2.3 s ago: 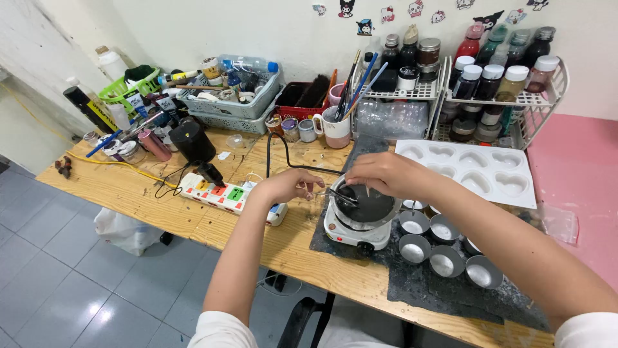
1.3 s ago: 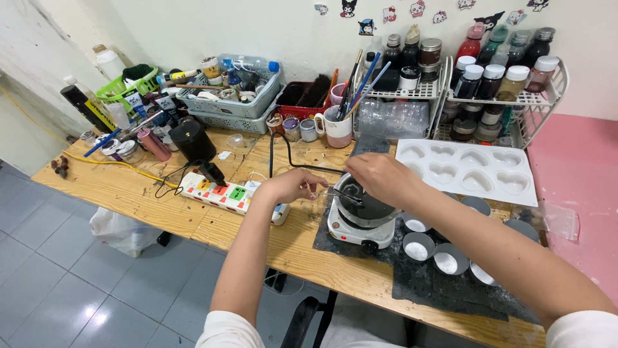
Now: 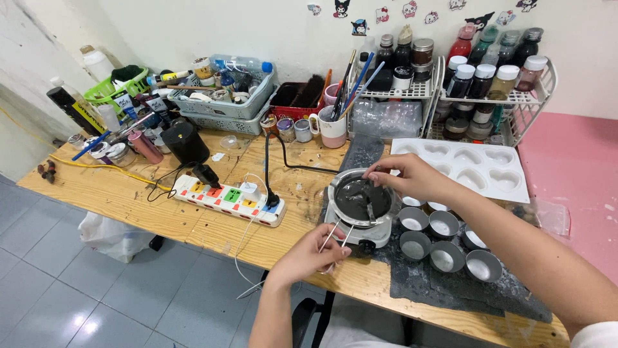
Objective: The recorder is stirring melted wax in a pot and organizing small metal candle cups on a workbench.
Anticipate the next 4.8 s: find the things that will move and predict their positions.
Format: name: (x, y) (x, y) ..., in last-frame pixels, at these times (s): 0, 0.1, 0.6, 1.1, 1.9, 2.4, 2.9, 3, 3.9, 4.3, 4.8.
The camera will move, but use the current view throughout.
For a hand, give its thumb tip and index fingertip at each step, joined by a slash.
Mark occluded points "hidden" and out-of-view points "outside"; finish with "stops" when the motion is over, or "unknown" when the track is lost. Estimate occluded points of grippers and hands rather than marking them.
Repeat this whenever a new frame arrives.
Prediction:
metal spoon: (368, 187) (367, 186) (362, 184) (373, 186) (389, 192) (375, 190) (384, 185) (386, 189) (399, 203) (386, 201) (369, 200)
left hand: (347, 253)/(344, 241) (353, 254)/(349, 244) (350, 234)/(361, 262) (361, 239)/(376, 265) (371, 241)/(388, 266) (369, 241)/(387, 266) (370, 241)/(388, 267) (368, 241)/(387, 267) (371, 236)/(393, 262) (377, 235)/(403, 256) (378, 236)/(403, 256)
right hand: (373, 178)/(366, 178) (373, 177)/(366, 176) (403, 179)/(373, 178) (408, 189)/(381, 183) (421, 204)/(398, 195) (407, 199)/(385, 191) (409, 197)/(396, 187) (416, 199)/(401, 191) (395, 189)/(400, 186) (370, 174)/(377, 174) (364, 176)/(369, 170)

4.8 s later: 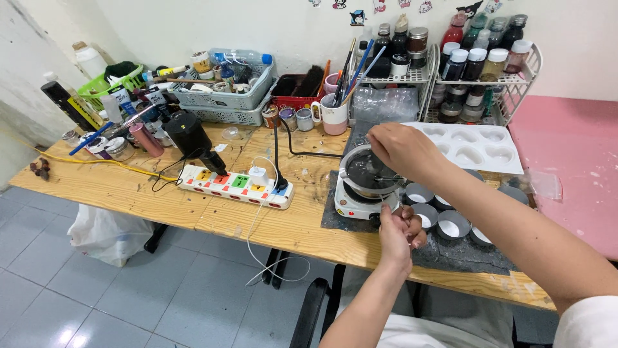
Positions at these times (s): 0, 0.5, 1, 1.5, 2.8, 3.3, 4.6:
metal spoon: (377, 164) (368, 164) (359, 163) hidden (415, 138) (427, 148) (433, 154)
left hand: (383, 203)/(407, 219) (385, 204)/(409, 219) (384, 203)/(405, 219) (382, 204)/(406, 220) (360, 195)/(366, 214) (360, 195)/(368, 215) (371, 198)/(386, 216)
right hand: (371, 142)/(375, 137) (365, 138)/(373, 140) (361, 156)/(362, 151) (379, 142)/(388, 144) (430, 138)/(428, 132) (446, 156)/(444, 150) (457, 163)/(455, 159)

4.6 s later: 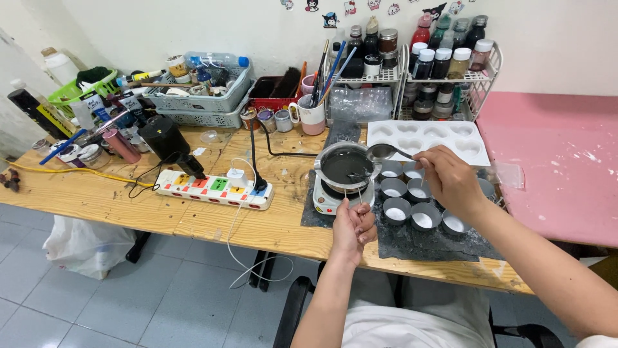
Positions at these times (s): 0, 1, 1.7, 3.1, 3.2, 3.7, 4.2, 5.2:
steel melting pot with wire handle: (347, 166) (346, 167) (351, 164) (356, 166) (356, 166) (355, 164) (360, 160) (359, 159)
metal spoon: (399, 153) (361, 168) (375, 149) (375, 151) (374, 150) (377, 154) (393, 149) (387, 150)
left hand: (345, 198)/(360, 214) (349, 198)/(367, 213) (348, 197)/(372, 208) (351, 201)/(377, 210) (351, 201)/(377, 210) (350, 202)/(375, 209) (341, 207)/(355, 214) (352, 183)/(340, 184)
right hand: (421, 161)/(419, 157) (365, 165)/(372, 162) (384, 143)/(385, 141) (402, 132)/(395, 137) (404, 131)/(395, 137) (394, 152)/(389, 145) (414, 149)/(410, 144) (411, 159)/(405, 152)

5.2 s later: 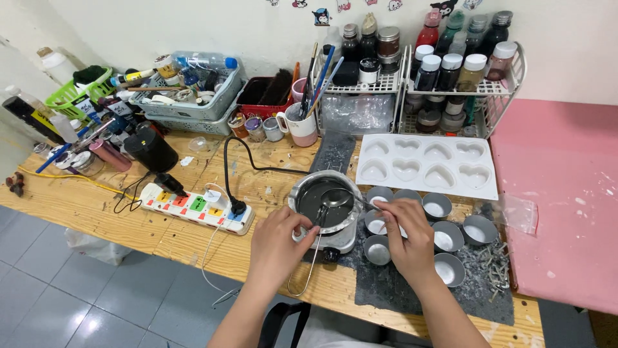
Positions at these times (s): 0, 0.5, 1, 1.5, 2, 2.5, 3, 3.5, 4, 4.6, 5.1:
metal spoon: (357, 199) (358, 196) (346, 202) (353, 199) (351, 202) (345, 203) (346, 203) (365, 179) (352, 197) (346, 198) (352, 195)
metal tweezers: (321, 217) (310, 200) (312, 193) (314, 192) (313, 191) (312, 190) (311, 188) (321, 199) (321, 195) stops
left hand: (318, 232)/(307, 231) (296, 199)/(294, 193) (302, 182)/(305, 177) (303, 179)/(305, 174) (304, 178)/(306, 174) (299, 177)/(304, 171) (300, 176)/(304, 170) (312, 185)/(315, 175) (319, 175)/(313, 175) (319, 174)/(313, 171) (315, 174)/(314, 171)
right hand: (383, 213)/(378, 202) (384, 218)/(377, 209) (377, 233)/(368, 220) (388, 229)/(378, 219) (383, 230)/(375, 220) (380, 233)/(368, 223) (377, 231)/(368, 221) (406, 207)/(399, 203) (387, 223)/(379, 215) (384, 222)/(374, 213) (387, 219)/(380, 212)

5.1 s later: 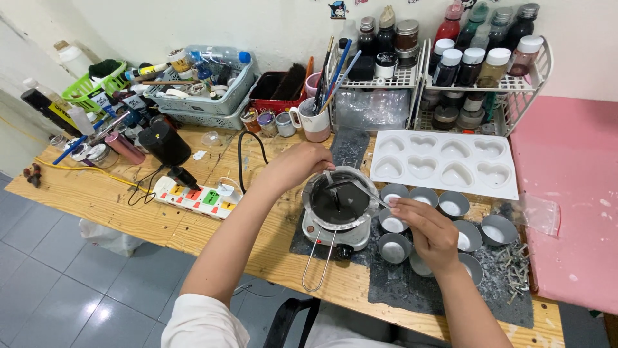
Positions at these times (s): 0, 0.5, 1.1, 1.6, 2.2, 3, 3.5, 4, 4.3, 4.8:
metal spoon: (367, 191) (373, 180) (363, 193) (365, 191) (361, 194) (364, 187) (379, 184) (370, 202) (378, 203) (378, 203)
metal tweezers: (332, 187) (328, 183) (330, 186) (331, 186) (331, 185) (330, 184) (323, 186) (319, 195) (323, 210) (356, 229)
left hand: (329, 169)/(327, 165) (325, 169)/(325, 165) (324, 170)/(327, 167) (324, 168)/(328, 165) (325, 168)/(329, 165) (320, 170)/(327, 167) (317, 171)/(320, 166) (306, 195)/(300, 185) (326, 217)/(317, 208) (354, 256)/(359, 238)
right hand: (403, 216)/(396, 209) (416, 207)/(408, 201) (398, 218)/(389, 210) (400, 217)/(391, 211) (394, 220)/(384, 211) (399, 211)/(392, 203) (422, 204)/(415, 199) (392, 195)/(387, 186) (385, 193)/(400, 166) (358, 248)/(355, 225)

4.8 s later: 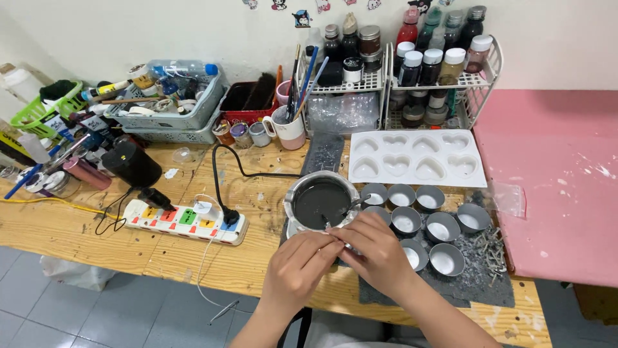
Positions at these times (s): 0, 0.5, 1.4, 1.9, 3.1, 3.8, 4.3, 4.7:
metal spoon: (355, 203) (355, 203) (355, 203) (355, 203) (345, 202) (340, 202) (340, 197) (333, 202)
metal tweezers: (333, 232) (445, 248) (535, 231) (518, 231) stops
left hand: (335, 260)/(337, 241) (263, 271)/(275, 274) (296, 280)/(323, 294) (319, 273)/(338, 281) (336, 268)/(351, 267) (326, 274)/(343, 264) stops
right hand: (338, 251)/(332, 228) (461, 263)/(464, 249) (544, 260)/(551, 259) (500, 241)/(508, 227) (356, 189)/(347, 191) (347, 205)/(342, 198) (370, 177)/(361, 179) (340, 205)/(333, 196)

